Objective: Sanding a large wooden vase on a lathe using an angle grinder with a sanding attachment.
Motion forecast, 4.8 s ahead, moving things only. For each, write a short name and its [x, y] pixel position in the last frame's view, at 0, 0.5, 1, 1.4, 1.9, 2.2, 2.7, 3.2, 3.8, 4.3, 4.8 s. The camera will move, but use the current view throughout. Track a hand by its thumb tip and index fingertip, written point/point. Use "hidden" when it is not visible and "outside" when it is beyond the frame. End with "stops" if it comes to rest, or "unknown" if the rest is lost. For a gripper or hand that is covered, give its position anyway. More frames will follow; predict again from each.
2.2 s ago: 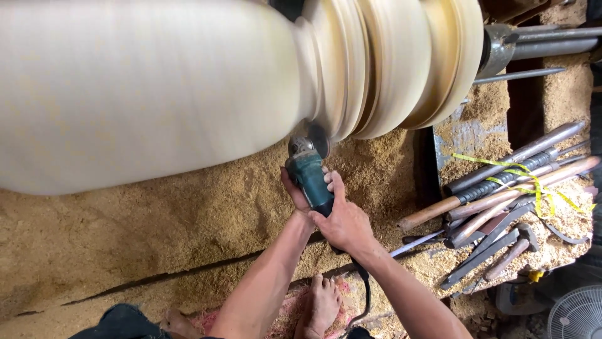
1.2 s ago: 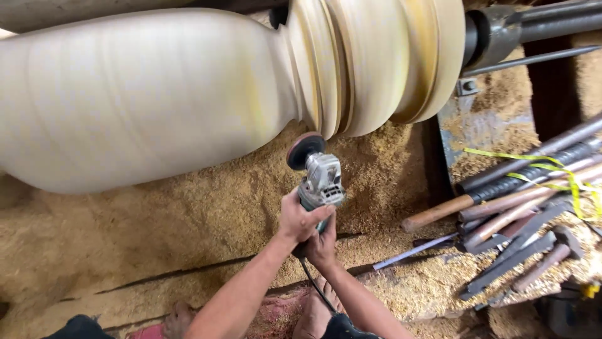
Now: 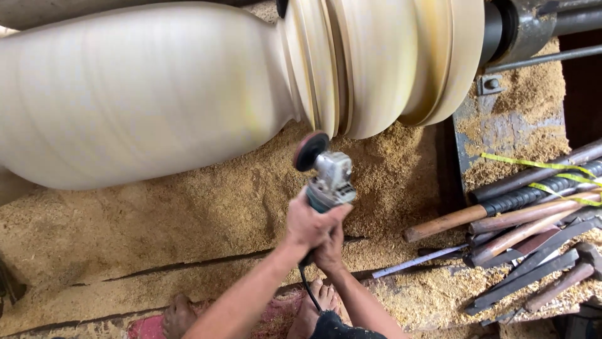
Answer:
teal angle grinder with sanding disc: [326, 193] [352, 190] [351, 183] [347, 186] [344, 179] [346, 175] [343, 177] [339, 178] [348, 177] [345, 187] [347, 179]
left hand: [358, 207]/[336, 196] [378, 204]/[347, 196] [381, 191]/[347, 183] [366, 197]/[353, 182] [338, 188]/[355, 167] [334, 182]/[357, 162] [324, 182]/[353, 159] [319, 183]/[354, 159] [350, 184]/[362, 170] [367, 199]/[352, 183] [375, 191]/[351, 177]
right hand: [305, 227]/[311, 191] [324, 216]/[329, 187] [340, 212]/[345, 185] [340, 214]/[357, 187] [340, 217]/[375, 183] [345, 216]/[378, 181] [344, 224]/[372, 184] [342, 226]/[369, 186] [344, 220]/[372, 189] [341, 219]/[347, 199] [337, 205]/[344, 184]

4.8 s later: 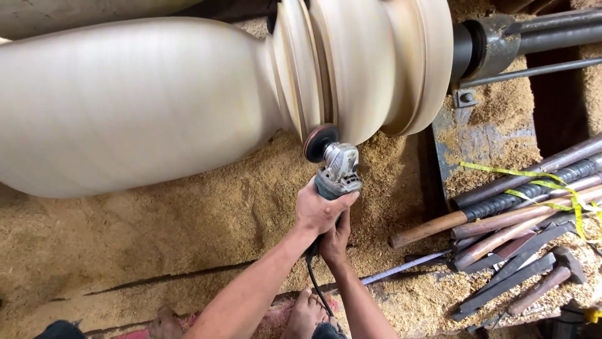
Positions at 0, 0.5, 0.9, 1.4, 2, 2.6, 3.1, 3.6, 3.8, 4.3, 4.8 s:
teal angle grinder with sanding disc: [335, 186] [336, 183] [371, 195] [367, 174] [349, 171] [359, 169] [372, 161] [383, 161] [383, 157] [391, 149] [400, 149]
left hand: [361, 196]/[339, 184] [360, 193]/[338, 180] [368, 202]/[383, 190] [354, 177]/[374, 162] [324, 173]/[371, 178] [341, 170]/[370, 156] [374, 159]/[385, 152] [400, 159]/[396, 155] [413, 155]/[395, 156] [435, 151]/[396, 148] [452, 149]/[396, 146]
right hand: [325, 210]/[332, 191] [324, 210]/[333, 188] [361, 236]/[387, 201] [357, 219]/[394, 181] [342, 218]/[392, 179] [354, 219]/[397, 177] [366, 207]/[398, 175] [374, 207]/[397, 179] [374, 197]/[395, 172] [384, 191]/[389, 171] [400, 187]/[403, 169]

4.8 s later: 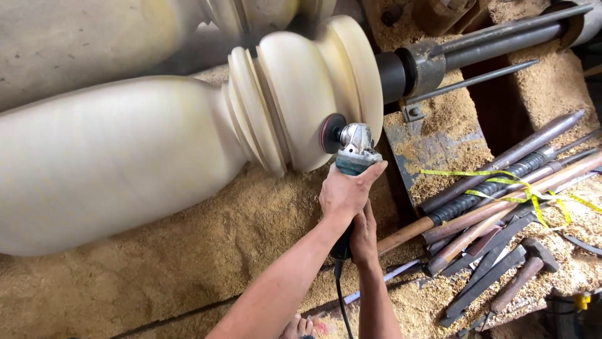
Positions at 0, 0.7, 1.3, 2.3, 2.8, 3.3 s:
teal angle grinder with sanding disc: [353, 168] [350, 176] [349, 181] [343, 178] [322, 219] [346, 245]
left hand: [387, 164]/[348, 166] [380, 175]/[337, 169] [378, 181]/[340, 174] [373, 175]/[342, 171] [327, 228]/[329, 207] [346, 258]/[357, 242]
right hand: [360, 203]/[363, 185] [346, 213]/[346, 192] [348, 221]/[350, 196] [342, 217]/[349, 192] [312, 258]/[337, 226] [342, 283]/[374, 250]

